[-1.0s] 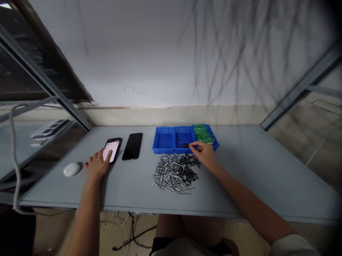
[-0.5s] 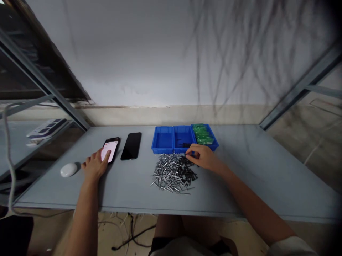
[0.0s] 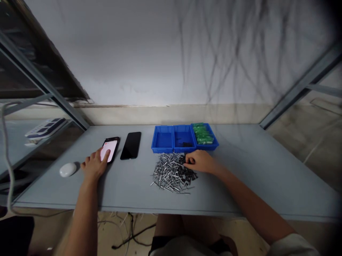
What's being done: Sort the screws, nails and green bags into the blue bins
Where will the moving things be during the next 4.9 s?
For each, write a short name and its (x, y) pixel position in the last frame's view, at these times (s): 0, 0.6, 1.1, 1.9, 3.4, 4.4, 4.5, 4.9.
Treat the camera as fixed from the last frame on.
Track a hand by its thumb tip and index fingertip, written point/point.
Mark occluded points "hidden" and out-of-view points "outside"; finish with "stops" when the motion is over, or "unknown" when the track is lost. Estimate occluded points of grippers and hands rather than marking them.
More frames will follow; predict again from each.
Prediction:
black screw: (184, 164) (185, 162) (187, 151) (186, 144) hidden hidden hidden hidden
black screw: hidden hidden hidden hidden hidden (194, 172) (193, 171) (191, 157)
right hand: (186, 165)/(189, 165) (187, 163)/(186, 165) (187, 149)/(188, 152) (192, 144)/(187, 143) (181, 175)/(182, 155) (197, 173)/(196, 173) (196, 173)/(195, 173) (194, 156)/(192, 159)

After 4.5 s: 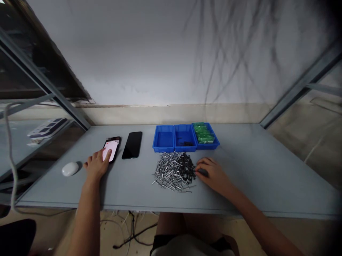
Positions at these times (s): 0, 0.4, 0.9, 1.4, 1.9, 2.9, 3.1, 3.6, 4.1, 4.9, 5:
black screw: (194, 170) (192, 156) (187, 141) (187, 143) hidden hidden hidden hidden hidden hidden hidden
black screw: hidden hidden hidden hidden hidden (184, 156) (186, 155) (190, 145) (188, 144) hidden hidden
left hand: (110, 151)/(105, 149) (110, 151)/(105, 149) (110, 151)/(105, 149) (110, 151)/(105, 149) (116, 139)/(117, 136) (160, 140)/(156, 133) stops
right hand: (197, 172)/(196, 172) (195, 155)/(194, 158) (189, 141)/(189, 141) (190, 142)/(188, 143) (189, 150)/(186, 150) (188, 158)/(185, 160) (188, 156)/(186, 158) (193, 146)/(193, 146) (193, 146)/(191, 146) (184, 160)/(182, 161) (184, 160)/(182, 161)

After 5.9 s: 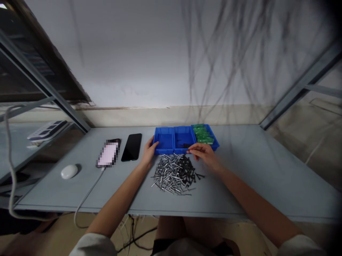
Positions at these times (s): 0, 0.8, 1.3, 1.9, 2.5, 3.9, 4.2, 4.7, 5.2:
black screw: hidden hidden hidden hidden (182, 164) (187, 146) (187, 146) (188, 145) hidden
right hand: (189, 150)/(188, 151) (190, 147)/(189, 147) (190, 151)/(186, 151) (184, 164)/(180, 163) (184, 165)/(181, 165) (190, 149)/(190, 148) (190, 148)/(190, 147) (192, 146)/(190, 146) (189, 154)/(187, 155)

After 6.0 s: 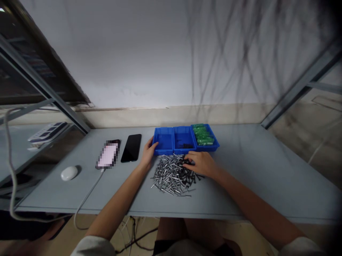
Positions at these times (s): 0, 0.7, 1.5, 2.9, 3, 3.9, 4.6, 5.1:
black screw: (183, 164) (185, 157) (186, 146) hidden hidden hidden hidden hidden
black screw: hidden hidden hidden hidden (186, 161) (187, 160) (187, 153) (188, 148)
right hand: (184, 164)/(185, 161) (187, 156)/(185, 159) (191, 146)/(188, 148) (189, 161)/(186, 160) (189, 162)/(186, 162) (189, 162)/(189, 164) (188, 155)/(187, 157) (189, 149)/(190, 152)

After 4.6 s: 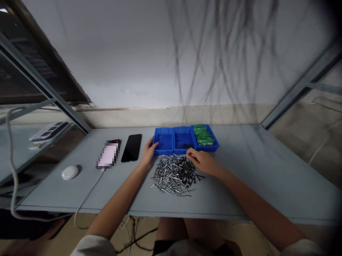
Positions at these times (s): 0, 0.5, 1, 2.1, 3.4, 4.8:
black screw: (187, 154) (188, 148) (190, 145) hidden hidden hidden
few black screws: hidden hidden hidden (196, 173) (188, 171) (191, 146)
right hand: (188, 156)/(187, 158) (190, 149)/(190, 152) (194, 146)/(193, 147) (202, 178)/(201, 176) (191, 173)/(191, 173) (195, 145)/(196, 145)

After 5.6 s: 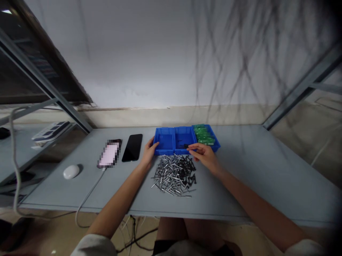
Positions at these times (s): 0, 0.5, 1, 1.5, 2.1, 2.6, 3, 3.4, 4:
black screw: hidden (190, 165) (189, 164) (191, 156) (192, 152) (192, 152) hidden hidden hidden
black screw: hidden hidden hidden hidden hidden hidden (185, 165) (185, 162) (191, 147)
right hand: (189, 151)/(187, 148) (192, 166)/(190, 165) (192, 164)/(190, 165) (190, 157)/(191, 157) (195, 152)/(194, 151) (193, 153)/(191, 152) (187, 165)/(188, 166) (186, 162)/(186, 163) (194, 147)/(194, 151)

